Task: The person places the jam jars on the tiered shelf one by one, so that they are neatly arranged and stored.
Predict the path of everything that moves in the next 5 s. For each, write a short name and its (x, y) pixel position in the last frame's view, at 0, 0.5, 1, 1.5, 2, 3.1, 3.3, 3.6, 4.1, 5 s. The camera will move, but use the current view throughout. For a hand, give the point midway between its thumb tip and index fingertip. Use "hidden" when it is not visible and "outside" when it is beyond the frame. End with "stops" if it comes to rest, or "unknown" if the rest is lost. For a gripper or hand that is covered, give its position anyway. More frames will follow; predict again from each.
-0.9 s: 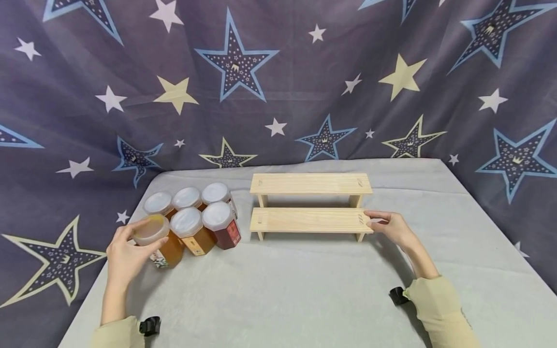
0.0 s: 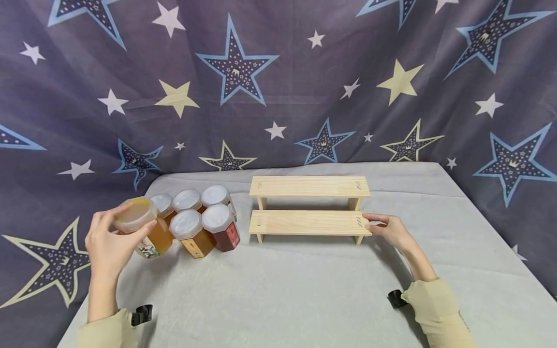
amber jar with yellowish lid and white floral label: (144, 229) (141, 217) (170, 203) (207, 194) (235, 191) (304, 178) (314, 175) (327, 171) (342, 168) (348, 168)
left hand: (138, 213) (136, 200) (164, 187) (203, 178) (235, 175) (305, 162) (316, 159) (328, 156) (345, 152) (350, 153)

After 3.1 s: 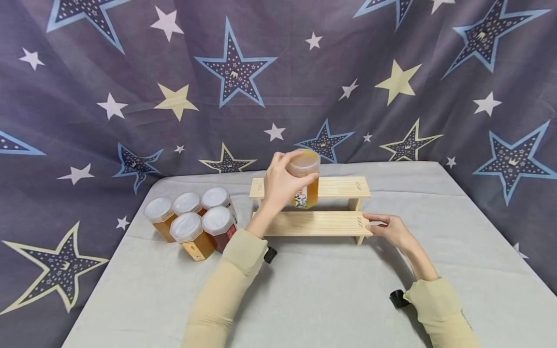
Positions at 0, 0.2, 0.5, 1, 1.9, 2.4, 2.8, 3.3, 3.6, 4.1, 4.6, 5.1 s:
amber jar with yellowish lid and white floral label: (304, 179) (313, 176) (326, 172) (342, 168) stops
left hand: (304, 163) (315, 160) (327, 156) (344, 153) (349, 153) (337, 156) (327, 169) (304, 187) (288, 192) (259, 198) (221, 208) (199, 213)

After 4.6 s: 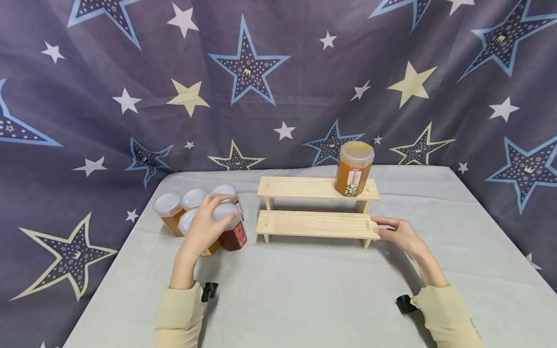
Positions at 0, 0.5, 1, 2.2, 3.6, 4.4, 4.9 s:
amber jar with white lid and yellow label: (200, 233) (200, 233) (200, 233) (201, 233) (188, 219) (213, 193) (247, 184)
left hand: (230, 205) (209, 209) (197, 215) (198, 220) (181, 206) (206, 178) (242, 169)

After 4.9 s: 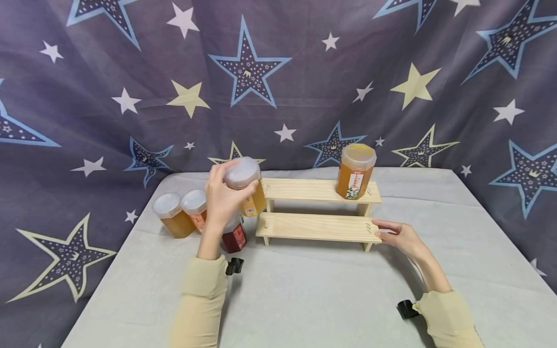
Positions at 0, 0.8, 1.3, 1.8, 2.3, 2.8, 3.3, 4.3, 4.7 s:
amber jar with white lid and yellow label: (246, 188) (289, 180) (306, 174) (318, 172) stops
left hand: (242, 172) (287, 165) (306, 159) (319, 158) (320, 157) (322, 154) (309, 161) (283, 187) (259, 194)

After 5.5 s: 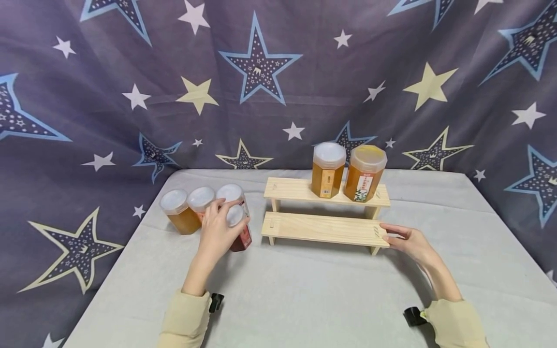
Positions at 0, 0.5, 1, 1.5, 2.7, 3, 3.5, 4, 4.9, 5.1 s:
dark red jam jar with red label: (234, 228) (235, 228) (235, 228) (234, 228) (235, 220) (238, 215) (241, 208) (249, 201) (263, 189) (268, 186)
left hand: (239, 211) (235, 214) (235, 216) (234, 216) (234, 206) (236, 201) (240, 193) (249, 186) (264, 175) (268, 172)

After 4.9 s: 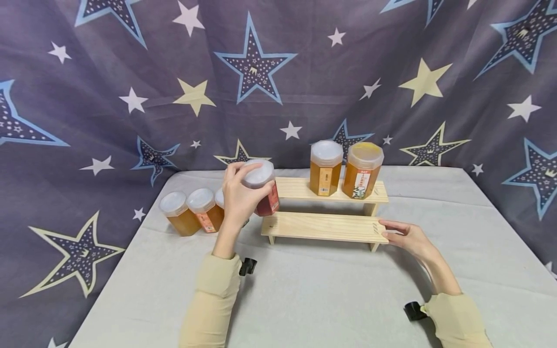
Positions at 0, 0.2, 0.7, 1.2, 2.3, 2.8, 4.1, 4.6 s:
dark red jam jar with red label: (261, 189) (266, 185) (275, 178) (283, 172) (290, 170) stops
left hand: (262, 174) (266, 172) (276, 165) (284, 157) (292, 153) (293, 154) (271, 174) (246, 187)

